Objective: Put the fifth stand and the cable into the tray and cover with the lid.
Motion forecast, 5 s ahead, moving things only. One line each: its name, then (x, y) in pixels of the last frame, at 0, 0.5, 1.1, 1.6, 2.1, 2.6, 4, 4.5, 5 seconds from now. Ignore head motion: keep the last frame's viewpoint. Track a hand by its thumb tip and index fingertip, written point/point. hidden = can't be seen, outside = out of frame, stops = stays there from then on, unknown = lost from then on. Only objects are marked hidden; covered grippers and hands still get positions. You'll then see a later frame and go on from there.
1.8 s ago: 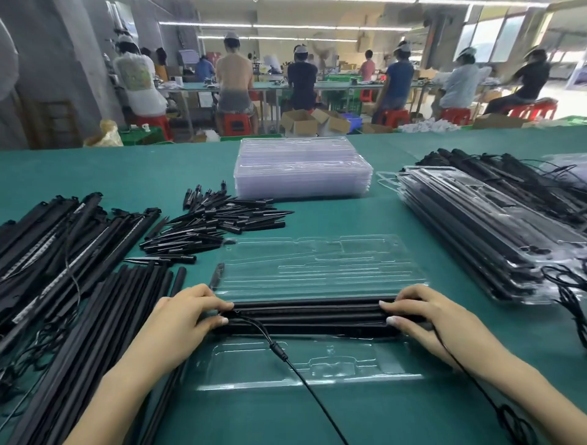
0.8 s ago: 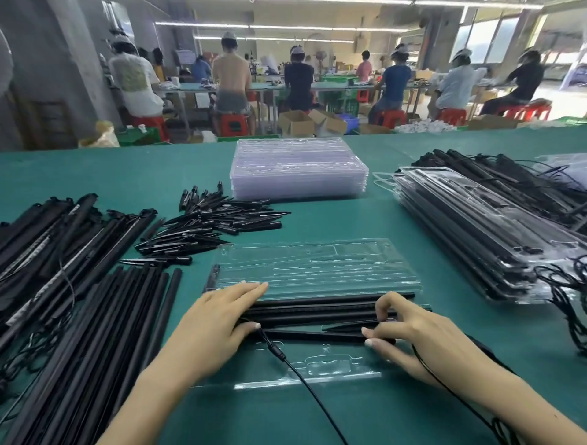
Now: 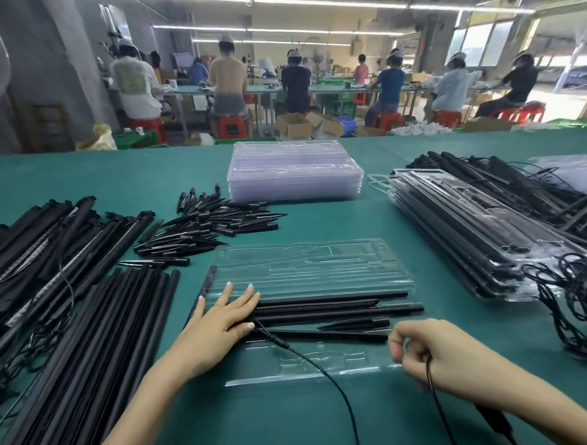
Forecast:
black rod stand: (307, 336) (307, 333) (301, 334) (301, 334) (302, 333) (300, 334) stops
black cable with inline controller: (491, 416) outside (477, 329) (466, 346) (456, 347) (464, 350) (415, 266) (402, 240) (320, 320)
left hand: (250, 317)/(260, 285) (251, 319)/(261, 289) (252, 317)/(259, 284) (245, 324)/(278, 308) (258, 311)/(270, 298) (248, 317)/(297, 290) unknown
right hand: (400, 359)/(397, 363) (339, 368)/(350, 409) (403, 292)/(417, 300) (404, 297)/(428, 297) (403, 303)/(418, 305) (404, 313)/(427, 315) (501, 297)/(493, 296) (470, 264)/(458, 283) (412, 323)/(410, 328)

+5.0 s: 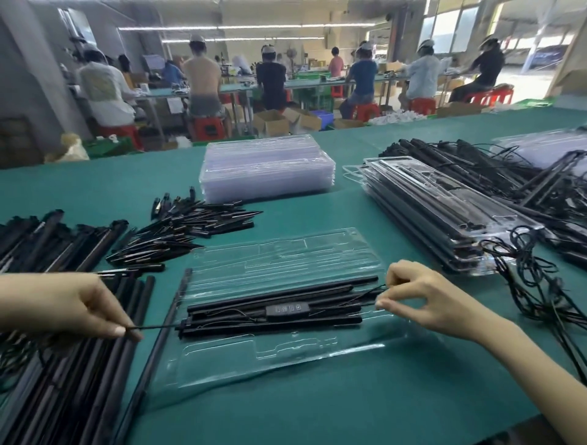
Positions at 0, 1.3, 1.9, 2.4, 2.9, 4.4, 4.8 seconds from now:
black cable with inline controller: (288, 310) (310, 349) (311, 349) (320, 346) (325, 345) (342, 339) (342, 342)
left hand: (114, 351)/(132, 344) (309, 335)/(313, 330) (296, 335)/(304, 335) (323, 319)/(320, 278) (324, 327)/(328, 287) (331, 339)/(353, 314) (331, 339)/(350, 318)
right hand: (377, 305)/(377, 310) (384, 328)/(379, 331) (441, 284)/(392, 259) (425, 281)/(413, 272) (412, 262)/(410, 251) (377, 341)/(360, 332) (365, 339)/(346, 335)

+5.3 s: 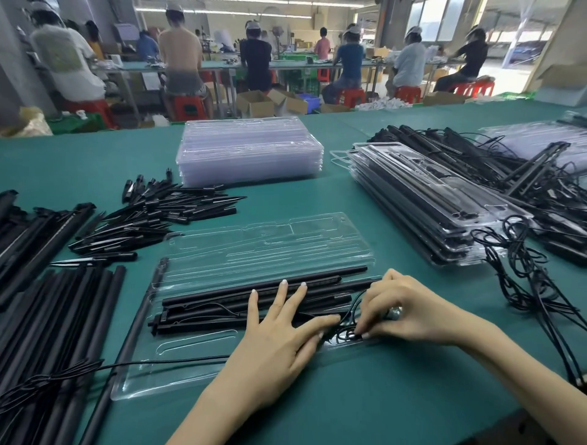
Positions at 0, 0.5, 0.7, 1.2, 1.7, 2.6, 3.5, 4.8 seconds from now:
black cable with inline controller: (335, 334) (341, 330) (340, 329) (348, 329) (358, 329) (272, 348) (272, 349) (289, 358)
clear plastic tray: (264, 330) (264, 330) (264, 330) (264, 330) (264, 330) (264, 330) (264, 330) (258, 343)
clear plastic lid: (264, 249) (264, 249) (264, 249) (264, 249) (264, 249) (264, 249) (272, 249) (257, 328)
left hand: (320, 333)/(343, 307) (334, 356)/(356, 330) (333, 355)/(355, 328) (331, 351)/(350, 325) (344, 359)/(358, 323) (368, 318)/(343, 268) (363, 319)/(344, 270) (331, 314)/(349, 276)
right hand: (358, 335)/(355, 334) (366, 332)/(345, 286) (371, 322)/(358, 301) (370, 336)/(364, 320) (379, 320)/(351, 307) (375, 327)/(356, 322) (343, 198)/(355, 200) (393, 334)/(372, 299)

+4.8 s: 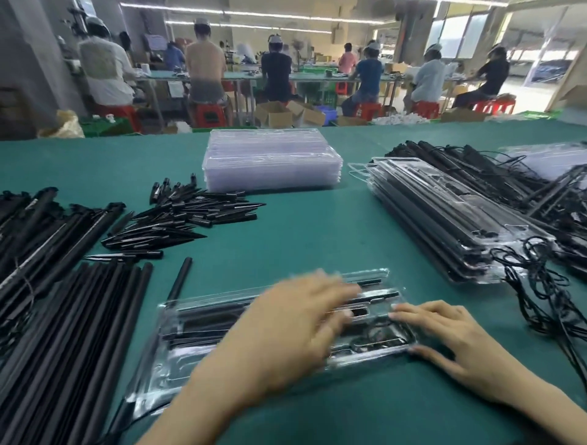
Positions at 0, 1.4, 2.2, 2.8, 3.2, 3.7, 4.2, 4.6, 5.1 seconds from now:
black cable with inline controller: (335, 349) (335, 349) (335, 349) (335, 349) (335, 349) (335, 349) (335, 349) (335, 349) (261, 381)
clear plastic tray: (280, 343) (286, 338) (285, 341) (286, 342) (285, 342) (286, 346) (287, 347) (300, 341) (293, 346)
clear plastic lid: (277, 330) (283, 331) (283, 333) (283, 334) (282, 335) (283, 339) (284, 339) (301, 332) (298, 337)
left hand: (352, 320)/(369, 286) (315, 318)/(324, 284) (314, 320)/(325, 286) (312, 321)/(325, 288) (313, 323)/(325, 288) (315, 326)/(326, 290) (314, 327)/(327, 295) (244, 291)/(255, 267) outside/(100, 438)
right hand: (408, 346)/(389, 310) (405, 314)/(423, 333) (409, 323)/(427, 335) (409, 324)/(423, 338) (410, 322)/(434, 333) (407, 331)/(432, 355) (414, 335)/(428, 353) (414, 339)/(434, 355) (385, 306)/(400, 309)

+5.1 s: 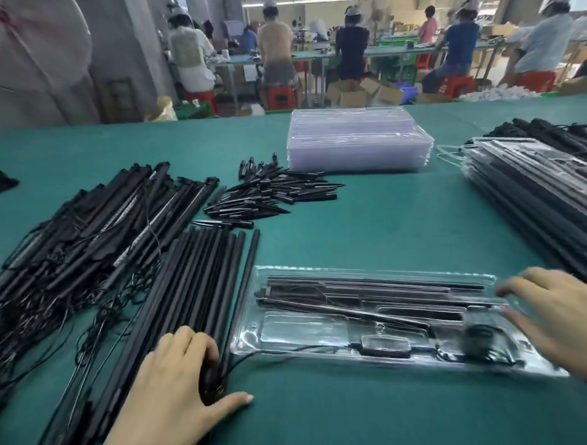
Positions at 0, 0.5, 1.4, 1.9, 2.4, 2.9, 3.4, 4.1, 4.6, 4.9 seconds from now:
clear plastic tray: (385, 325) (390, 325) (390, 324) (390, 324) (405, 323) (407, 319) (400, 317) (394, 315) (396, 321) (394, 319)
clear plastic lid: (385, 317) (390, 318) (391, 318) (390, 318) (405, 317) (407, 313) (400, 311) (394, 308) (396, 314) (394, 313)
left hand: (259, 411)/(221, 367) (232, 335)/(214, 333) (230, 325)/(230, 331) (226, 324)/(232, 310) (266, 306)/(278, 325) (273, 308)/(277, 312) (270, 307)/(271, 307) (267, 314)/(267, 317) stops
right hand: (494, 301)/(507, 307) (370, 349)/(364, 321) (371, 357)/(359, 322) (370, 350)/(358, 324) (383, 343)/(370, 312) (390, 350)/(376, 305) (412, 325)/(408, 316) (412, 316)/(407, 334) (421, 323)/(416, 332) (410, 317)/(412, 330)

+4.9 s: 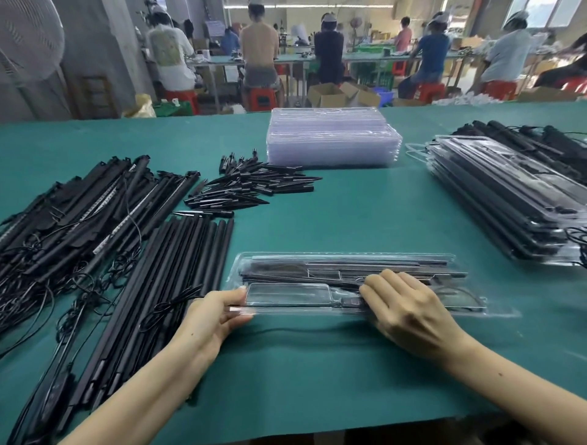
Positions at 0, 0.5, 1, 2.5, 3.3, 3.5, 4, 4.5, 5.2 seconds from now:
left hand: (246, 292)/(249, 294) (249, 295)/(251, 293) (296, 380)/(280, 322) (340, 352)/(340, 308) (338, 294)/(346, 266) (336, 297)/(343, 269) (353, 315)/(350, 270) (355, 314)/(351, 265) (346, 323)/(345, 268)
right hand: (373, 287)/(375, 298) (370, 291)/(373, 310) (374, 288)/(373, 300) (366, 285)/(369, 302) (377, 288)/(376, 300) (368, 283)/(371, 296) (366, 317)/(367, 298) (359, 316)/(362, 304) (363, 327)/(361, 305)

